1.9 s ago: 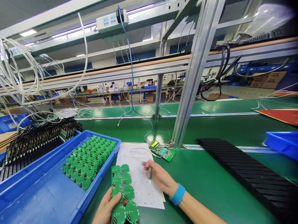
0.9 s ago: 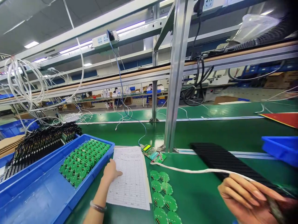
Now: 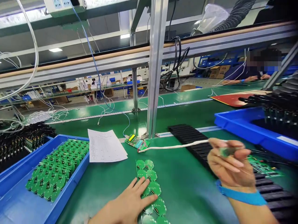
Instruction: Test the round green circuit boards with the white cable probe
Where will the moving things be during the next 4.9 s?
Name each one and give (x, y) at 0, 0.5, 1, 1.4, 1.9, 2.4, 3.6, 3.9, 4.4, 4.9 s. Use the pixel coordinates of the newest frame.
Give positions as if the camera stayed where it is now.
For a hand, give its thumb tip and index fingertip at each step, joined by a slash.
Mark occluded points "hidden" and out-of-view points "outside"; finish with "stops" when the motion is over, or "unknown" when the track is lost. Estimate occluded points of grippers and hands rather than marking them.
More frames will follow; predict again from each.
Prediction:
panel of round green circuit boards: (150, 193) (147, 193) (147, 196) (148, 194) (145, 188) (142, 182) (142, 181) (143, 181) (143, 182) (144, 184)
white cable probe: (223, 150) (151, 154) (150, 158) (146, 160) (146, 160) (145, 159) (144, 157) (145, 158) (145, 157) (149, 159)
left hand: outside/(159, 196) (143, 219)/(153, 204) (141, 215)/(149, 196) (141, 209)/(148, 196) unknown
right hand: (243, 149)/(233, 144) (151, 153)/(149, 153) (147, 158)/(147, 159) (144, 162)/(145, 164) (144, 162)/(144, 165) (143, 162)/(143, 165) (143, 160)/(141, 162) (143, 161)/(142, 162) (143, 161)/(142, 162) (146, 163)/(146, 164)

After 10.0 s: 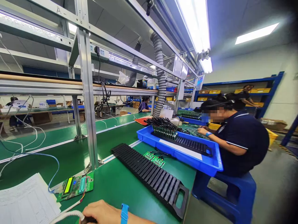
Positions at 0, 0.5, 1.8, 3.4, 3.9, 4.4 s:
white cable probe: hidden (86, 219) outside hidden outside outside

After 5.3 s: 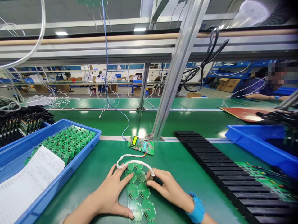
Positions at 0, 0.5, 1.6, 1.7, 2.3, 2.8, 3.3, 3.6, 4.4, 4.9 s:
panel of round green circuit boards: (139, 191) hidden hidden (139, 197) hidden hidden hidden hidden (139, 197) (137, 192)
white cable probe: (152, 175) (152, 182) (151, 186) (151, 186) (151, 186) (150, 185) (150, 185) (151, 185) (150, 185) (154, 190)
right hand: (146, 181)/(147, 182) (148, 190)/(151, 190) (146, 194)/(149, 194) (146, 194)/(149, 194) (147, 194)/(149, 194) (146, 194)/(149, 193) (146, 194)/(148, 194) (146, 194)/(148, 194) (146, 194)/(149, 194) (150, 204)/(151, 201)

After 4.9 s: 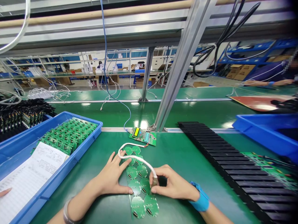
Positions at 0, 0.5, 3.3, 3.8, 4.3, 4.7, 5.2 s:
panel of round green circuit boards: (139, 180) (139, 180) hidden hidden (135, 174) (136, 173) (140, 177)
white cable probe: (155, 178) (156, 184) hidden hidden (152, 182) (154, 185) (154, 185)
right hand: (151, 191)/(152, 188) (152, 197)/(154, 193) unknown

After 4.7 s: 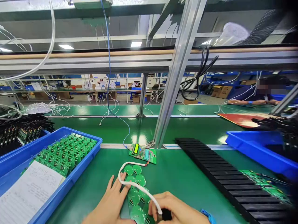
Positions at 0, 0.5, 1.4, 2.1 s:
panel of round green circuit boards: (139, 198) (143, 203) (153, 214) hidden
white cable probe: (160, 213) (160, 213) (151, 166) (149, 167)
right hand: outside outside (146, 172)/(145, 168) (145, 173)/(144, 171)

